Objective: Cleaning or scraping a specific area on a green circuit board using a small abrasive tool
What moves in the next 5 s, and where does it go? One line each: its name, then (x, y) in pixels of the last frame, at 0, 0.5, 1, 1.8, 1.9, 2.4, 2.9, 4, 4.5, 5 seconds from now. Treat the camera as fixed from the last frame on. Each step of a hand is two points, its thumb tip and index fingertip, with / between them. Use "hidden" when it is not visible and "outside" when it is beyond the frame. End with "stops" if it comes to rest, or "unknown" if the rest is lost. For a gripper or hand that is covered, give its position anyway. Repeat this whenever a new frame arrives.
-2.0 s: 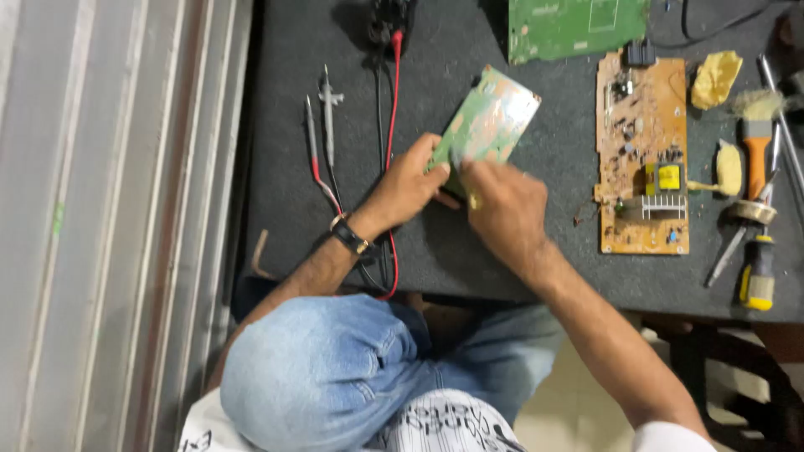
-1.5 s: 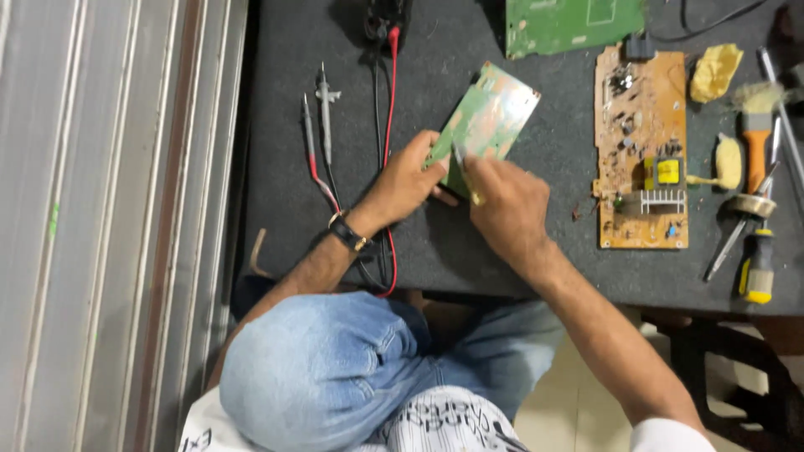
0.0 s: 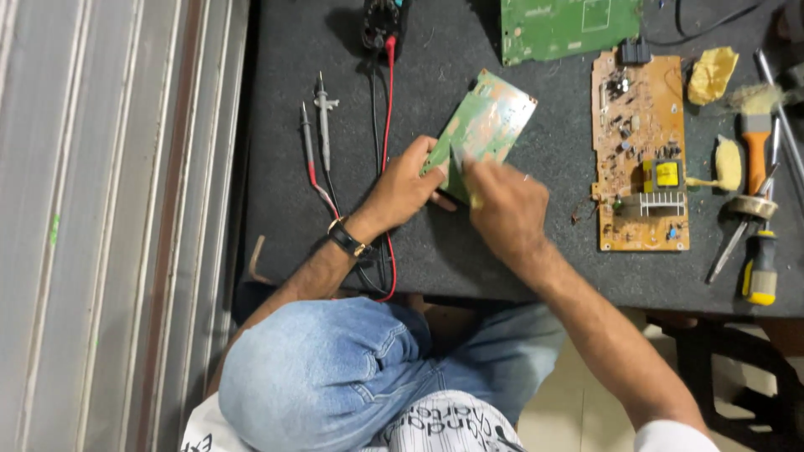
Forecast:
small green circuit board: (480, 131) (482, 131) (481, 134) (484, 134) (482, 135) (485, 140) (485, 141) (484, 145) stops
scraper blade with yellow taped handle: (465, 176) (460, 189) (459, 197) (460, 200) (469, 179) (465, 192) (463, 199) (472, 193) stops
right hand: (471, 174)/(467, 174) (466, 183)/(460, 183) (464, 193)/(460, 189) (462, 193)/(457, 189) (478, 174)/(471, 167) (473, 182)/(466, 180) (468, 192)/(462, 187) (478, 189)/(472, 180) (478, 185)/(470, 179) (480, 190)/(467, 185)

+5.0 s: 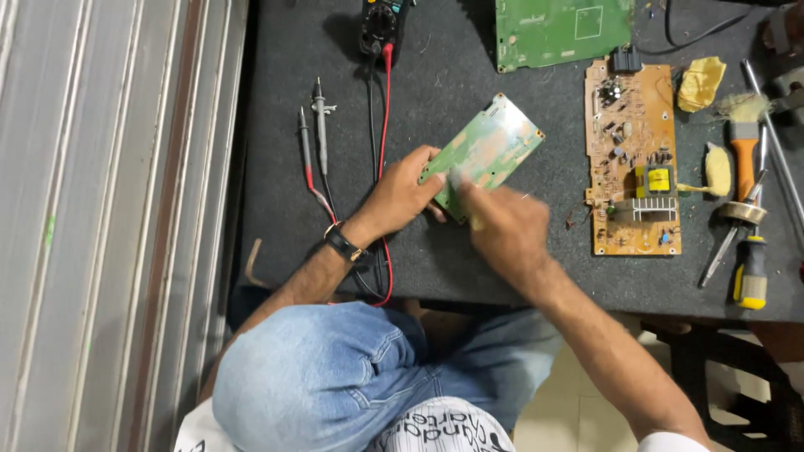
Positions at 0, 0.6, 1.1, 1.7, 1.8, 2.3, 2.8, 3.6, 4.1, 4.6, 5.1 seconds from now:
small green circuit board: (482, 154) (485, 154) (469, 123) (457, 106) (457, 110) (462, 122) (454, 115) stops
scraper blade with yellow taped handle: (466, 203) (589, 98) (585, 96) (582, 102) (581, 102) (552, 112) (517, 65) (495, 95) (497, 95) (490, 101) (486, 106)
left hand: (442, 176)/(452, 161) (455, 172)/(460, 158) (436, 147)/(426, 119) (444, 148)/(444, 125) (440, 145)/(440, 126) (447, 148)/(446, 135) (439, 142)/(437, 139) (446, 139)/(445, 123) (441, 144)/(440, 131) (442, 143)/(440, 138) (441, 143)/(438, 138)
right hand: (474, 195)/(461, 190) (572, 92)/(571, 102) (584, 87)/(567, 99) (584, 88)/(570, 88) (585, 88)/(569, 86) (538, 107)/(536, 89) (498, 62)/(502, 57) (482, 97)/(483, 100) (474, 95)/(474, 102) (464, 104)/(464, 112) (459, 110)/(460, 119)

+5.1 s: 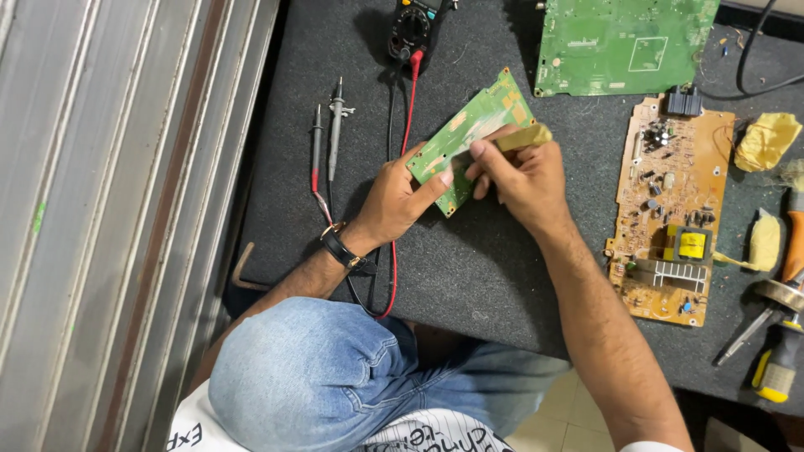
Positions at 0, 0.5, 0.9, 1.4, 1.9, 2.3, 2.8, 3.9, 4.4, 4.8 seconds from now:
scraper blade with yellow taped handle: (505, 144) (490, 152) (511, 141) (508, 141) (511, 137) (498, 149) (509, 141) (509, 141) (509, 140) (498, 152)
right hand: (474, 144)/(474, 153) (461, 155)/(463, 165) (482, 139)/(482, 150) (480, 140)/(480, 148) (483, 138)/(483, 144) (466, 150)/(470, 160) (483, 141)/(481, 148) (480, 140)/(482, 155) (481, 141)/(481, 157) (467, 151)/(469, 165)

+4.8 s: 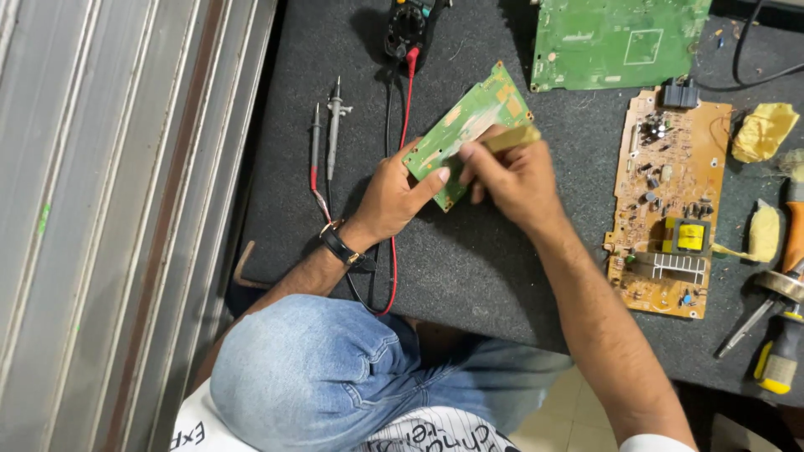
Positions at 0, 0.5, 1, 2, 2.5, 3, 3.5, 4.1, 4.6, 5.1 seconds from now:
scraper blade with yellow taped handle: (495, 146) (508, 134) (501, 136) (501, 138) (510, 130) (483, 147) (499, 138) (501, 138) (498, 141) (489, 147)
right hand: (463, 145)/(466, 159) (478, 137)/(480, 147) (470, 138)/(470, 149) (468, 141)/(471, 156) (481, 133)/(483, 149) (451, 158)/(456, 169) (470, 141)/(474, 154) (471, 140)/(475, 156) (463, 145)/(471, 159) (454, 152)/(463, 170)

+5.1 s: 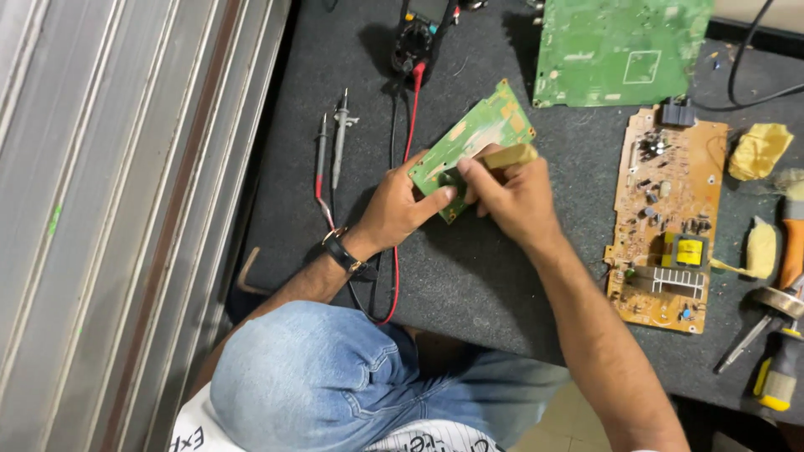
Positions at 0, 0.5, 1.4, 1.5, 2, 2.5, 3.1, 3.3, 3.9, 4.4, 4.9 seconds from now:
scraper blade with yellow taped handle: (492, 161) (513, 147) (513, 149) (513, 146) (499, 157) (511, 149) (506, 155) (516, 148) (513, 151) (500, 160) (508, 153)
right hand: (459, 165)/(467, 183) (484, 148)/(488, 169) (482, 148)/(487, 172) (482, 146)/(489, 166) (463, 159)/(474, 185) (479, 148)/(486, 172) (476, 156)/(484, 179) (484, 151)/(491, 173) (483, 152)/(490, 175) (467, 165)/(473, 187) (476, 155)/(479, 178)

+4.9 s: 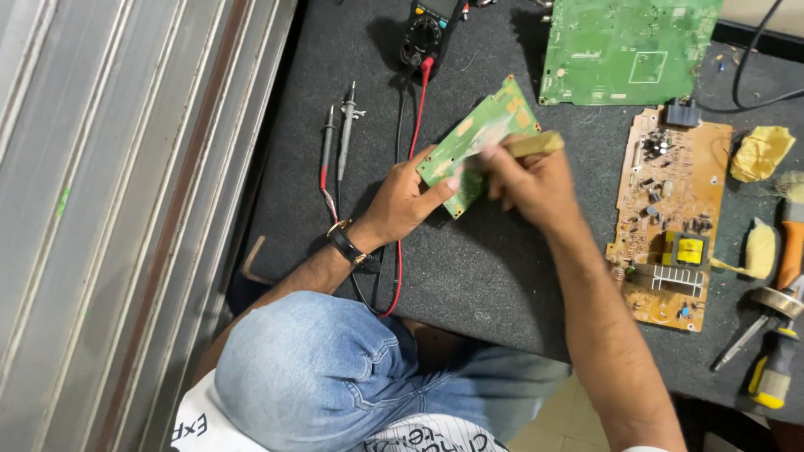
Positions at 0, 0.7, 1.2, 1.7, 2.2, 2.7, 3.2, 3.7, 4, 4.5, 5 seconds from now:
scraper blade with yellow taped handle: (515, 149) (502, 158) (506, 156) (517, 148) (494, 161) (513, 153) (507, 155) (501, 162) (495, 165) (513, 153) (516, 151)
right hand: (483, 151)/(486, 173) (471, 160)/(477, 182) (472, 160)/(479, 181) (486, 150)/(489, 171) (462, 168)/(468, 186) (481, 154)/(485, 177) (474, 157)/(481, 180) (470, 165)/(479, 187) (462, 172)/(470, 190) (481, 152)/(485, 174) (487, 151)/(492, 173)

